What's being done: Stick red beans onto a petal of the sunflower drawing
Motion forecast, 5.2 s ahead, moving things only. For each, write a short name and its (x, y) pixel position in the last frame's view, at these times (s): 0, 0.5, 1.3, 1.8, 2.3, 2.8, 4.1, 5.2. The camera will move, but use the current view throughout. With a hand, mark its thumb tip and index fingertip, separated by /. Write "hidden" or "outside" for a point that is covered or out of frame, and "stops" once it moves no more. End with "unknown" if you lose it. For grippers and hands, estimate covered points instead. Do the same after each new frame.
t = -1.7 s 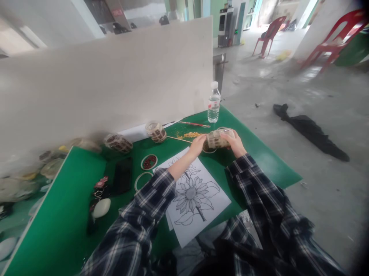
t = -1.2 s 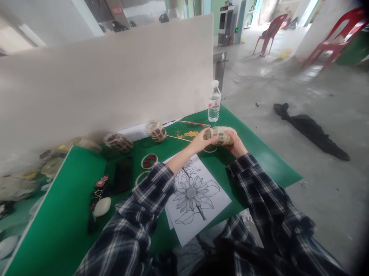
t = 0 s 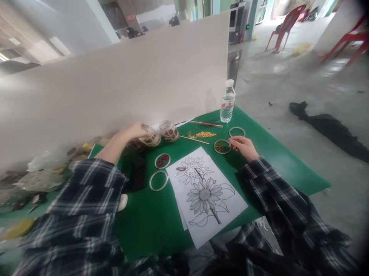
left hand: (152, 136)/(146, 127) (155, 136)/(151, 130) (208, 144)/(207, 146) (206, 144)/(207, 145) (198, 154)/(197, 156) (185, 186)/(188, 188) (175, 183)/(178, 182) (177, 182)/(180, 185)
right hand: (230, 140)/(229, 141) (227, 142)/(228, 144) (227, 143)/(227, 145) (227, 143)/(227, 145) (224, 147)/(225, 142) (186, 188)/(183, 186) (178, 181)/(173, 181) (180, 185)/(176, 183)

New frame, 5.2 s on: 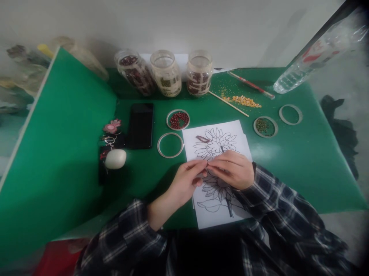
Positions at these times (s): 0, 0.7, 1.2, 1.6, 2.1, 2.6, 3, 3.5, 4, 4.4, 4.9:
left hand: (207, 163)/(208, 165) (206, 164)/(207, 167) (205, 163)/(207, 166) (203, 163)/(207, 167) (203, 164)/(209, 166) (213, 178)/(219, 165) stops
right hand: (211, 167)/(207, 165) (213, 167)/(208, 164) (209, 169)/(207, 165) (211, 167)/(207, 164) (213, 164)/(210, 163) (209, 141)/(206, 143) (205, 142)/(205, 146) (204, 141)/(204, 143) (205, 139)/(204, 138) stops

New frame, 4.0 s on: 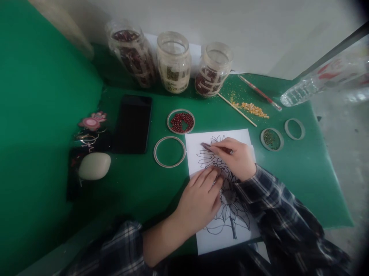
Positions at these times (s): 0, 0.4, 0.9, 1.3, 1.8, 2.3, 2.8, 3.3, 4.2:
right hand: (212, 148)/(210, 146) (209, 150)/(208, 149) (211, 149)/(210, 149) (211, 149)/(210, 149) (209, 150)/(207, 151) (277, 128)/(272, 127) (270, 139)/(267, 138) (265, 141)/(262, 138) (265, 139)/(261, 140)

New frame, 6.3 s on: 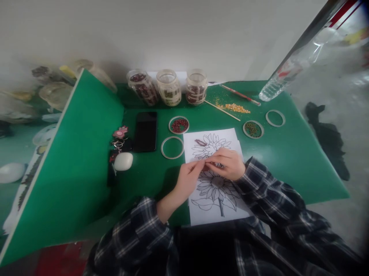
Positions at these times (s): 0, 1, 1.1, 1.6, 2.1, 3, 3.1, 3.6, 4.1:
left hand: (205, 160)/(211, 164) (207, 162)/(216, 166) (207, 162)/(216, 167) (208, 162)/(216, 168) (208, 162)/(215, 170) (208, 162)/(216, 170) (208, 162)/(215, 170) (209, 161)/(217, 170) (202, 158)/(208, 156)
right hand: (208, 163)/(205, 162) (204, 146)/(203, 148) (204, 146)/(203, 148) (203, 147)/(203, 147) (204, 144)/(204, 144) (203, 146)/(204, 146) (203, 146)/(204, 146) (204, 145)/(204, 147) (205, 154)/(204, 154)

